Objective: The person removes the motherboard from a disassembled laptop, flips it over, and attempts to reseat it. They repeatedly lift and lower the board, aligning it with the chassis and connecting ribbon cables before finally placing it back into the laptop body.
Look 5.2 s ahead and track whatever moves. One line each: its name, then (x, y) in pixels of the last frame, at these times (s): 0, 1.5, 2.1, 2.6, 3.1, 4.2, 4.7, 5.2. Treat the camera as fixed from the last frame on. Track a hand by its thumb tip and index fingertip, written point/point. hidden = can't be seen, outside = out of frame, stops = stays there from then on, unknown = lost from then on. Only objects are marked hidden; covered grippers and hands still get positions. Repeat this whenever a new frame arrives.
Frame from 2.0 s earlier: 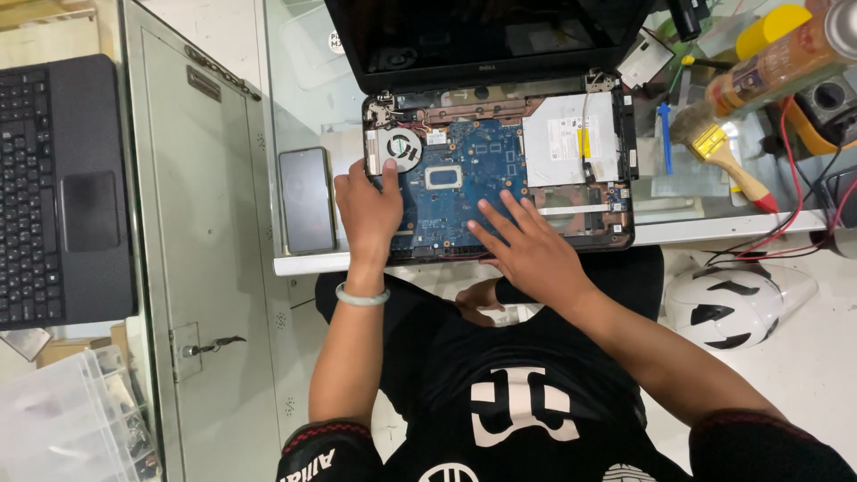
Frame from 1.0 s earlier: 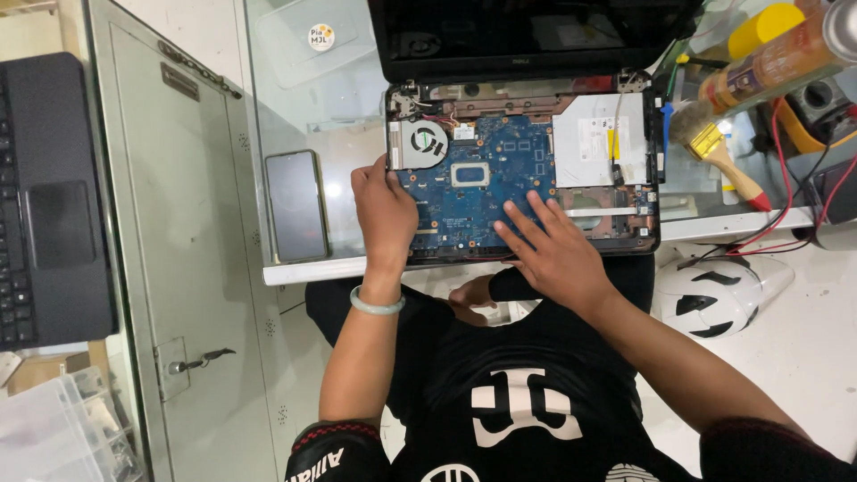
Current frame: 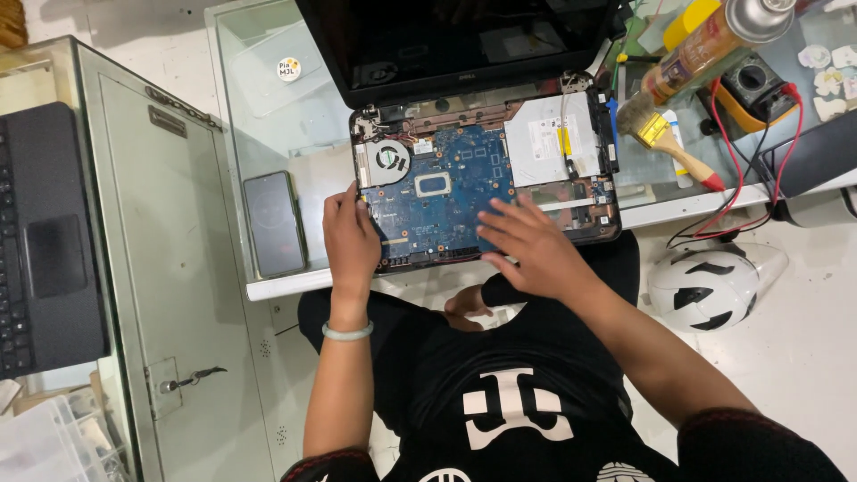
right hand: (480, 258)/(475, 231) (445, 160)/(437, 145) (424, 145)/(428, 144) (415, 132)/(420, 137) (418, 144)/(419, 143) (423, 140)/(430, 144) (428, 148)/(434, 141) (431, 135)/(431, 141)

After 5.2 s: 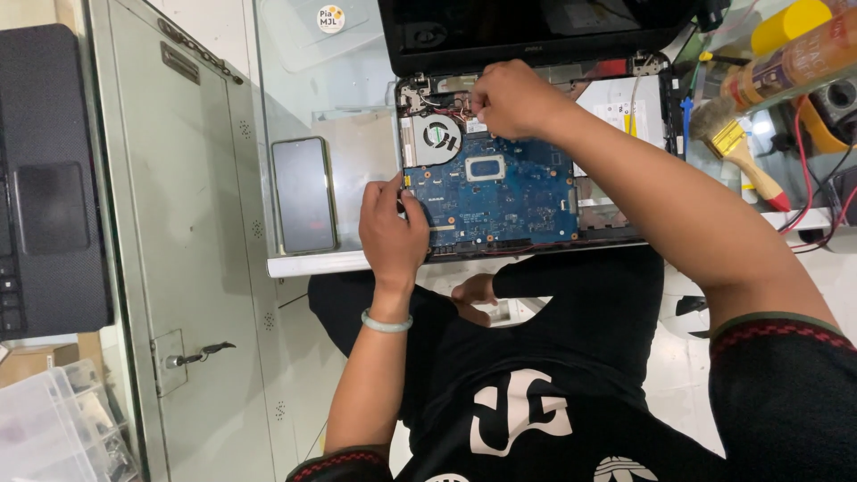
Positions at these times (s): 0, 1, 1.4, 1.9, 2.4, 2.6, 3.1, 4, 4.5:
small white Wi-Fi card: (477, 125) (499, 99) (501, 100) (502, 102) (504, 108) (503, 109) (490, 101) (499, 80) (499, 80)
cable with white connector: hidden (483, 130) (474, 125) (482, 107) (484, 116) (484, 117) (478, 121) (455, 99) (474, 95)
left hand: (404, 193)/(402, 175) (445, 149)/(453, 137) (460, 124)/(458, 123) (467, 113)/(462, 112) (464, 118)/(462, 114) (460, 117)/(461, 114) (460, 115)/(474, 113) (453, 107)/(467, 96) (465, 103)/(474, 95)
right hand: (482, 112)/(480, 119) (499, 85)/(491, 88) (503, 83)/(492, 85) (509, 85)/(488, 95) (509, 88)/(491, 103) (509, 94)/(487, 108) (508, 106)/(471, 116) (543, 57)/(526, 52) (530, 65)/(516, 59)

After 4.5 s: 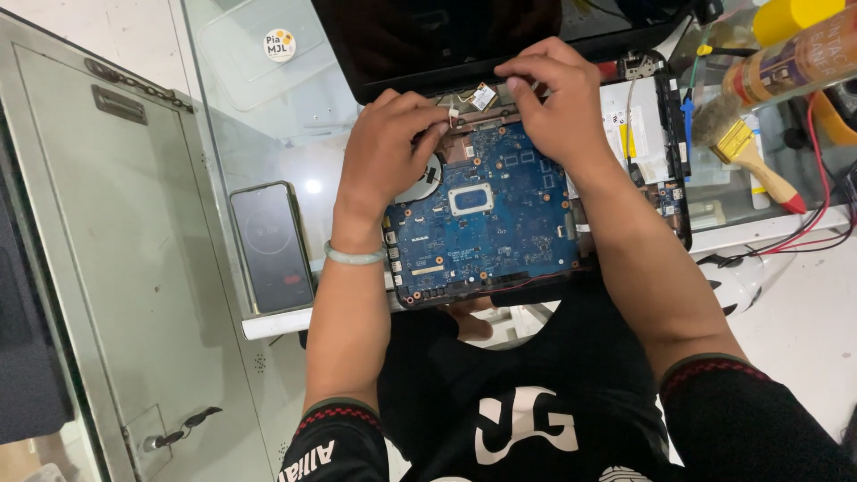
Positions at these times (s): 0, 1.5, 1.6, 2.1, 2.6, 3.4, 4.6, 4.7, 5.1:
blue motherboard with fan: (482, 208) (482, 208) (482, 208) (484, 214) (487, 217) stops
cable with white connector: (453, 116) (443, 120) (442, 121) (465, 136) (467, 141) (471, 148) (467, 157) stops
left hand: (443, 126)/(452, 116) (436, 124)/(443, 118) (435, 123)/(441, 116) (405, 100)/(423, 89) (371, 91)/(391, 75) (458, 154)/(467, 135) (456, 148)/(461, 142) stops
right hand: (513, 77)/(497, 72) (455, 181)/(478, 159) (455, 181)/(478, 160) (451, 186)/(482, 150) (453, 193)/(484, 157) (486, 118)/(468, 109) (499, 294)/(503, 242) (490, 295)/(485, 249) (516, 276)/(488, 242)

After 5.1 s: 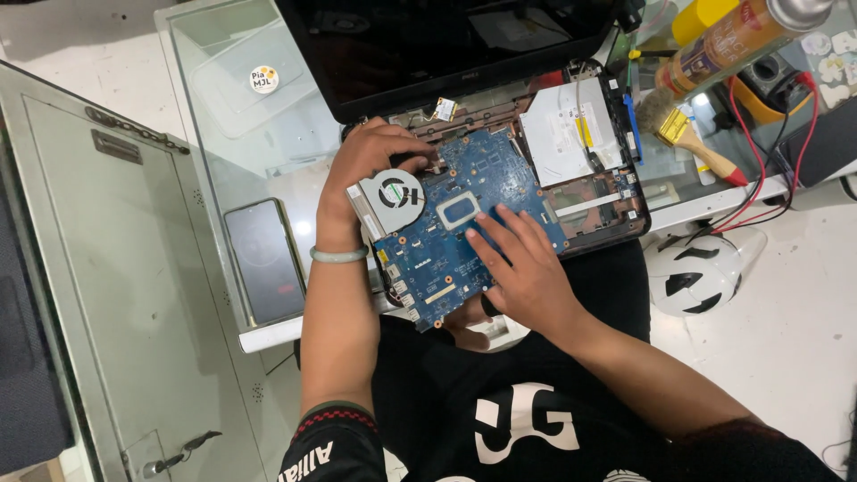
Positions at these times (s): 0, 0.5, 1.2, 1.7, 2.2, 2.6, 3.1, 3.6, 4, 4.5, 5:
blue motherboard with fan: (465, 218) (455, 218) (592, 140) (572, 138) (563, 141) (553, 140) stops
cable with white connector: (433, 163) (429, 159) (423, 154) (418, 155) (432, 145) (436, 147) (434, 145) (429, 141) (429, 140) (433, 147) (436, 149)
right hand: (494, 267)/(463, 234) (475, 269)/(433, 245) (643, 145)/(629, 111) (618, 148)/(615, 118) (606, 150)/(609, 123) (593, 149)/(608, 118) (594, 152)/(600, 123) (589, 153)/(603, 122) (598, 158)/(601, 127) (615, 152)/(623, 148) (624, 153)/(601, 130)

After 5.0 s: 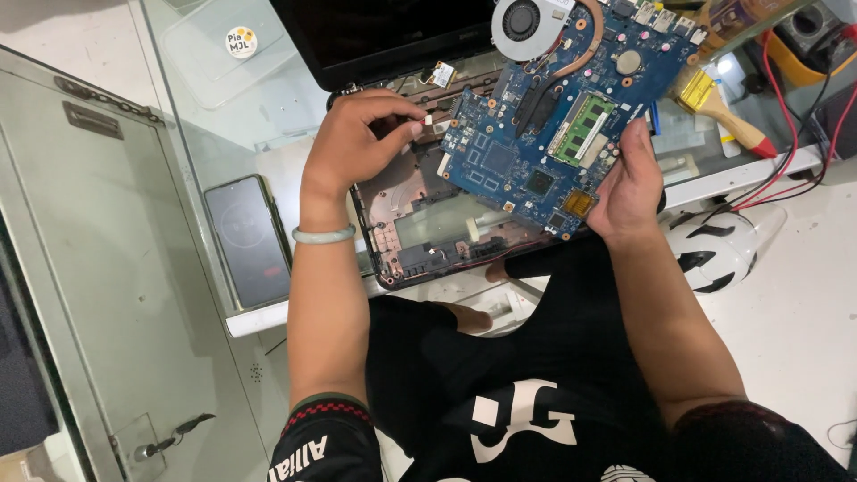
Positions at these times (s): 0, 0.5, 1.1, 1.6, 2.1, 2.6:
right hand: (638, 121)/(613, 95) (633, 121)/(615, 91) (635, 121)/(622, 85) (632, 122)/(618, 86) (621, 122)/(603, 93) (614, 122)/(608, 100)

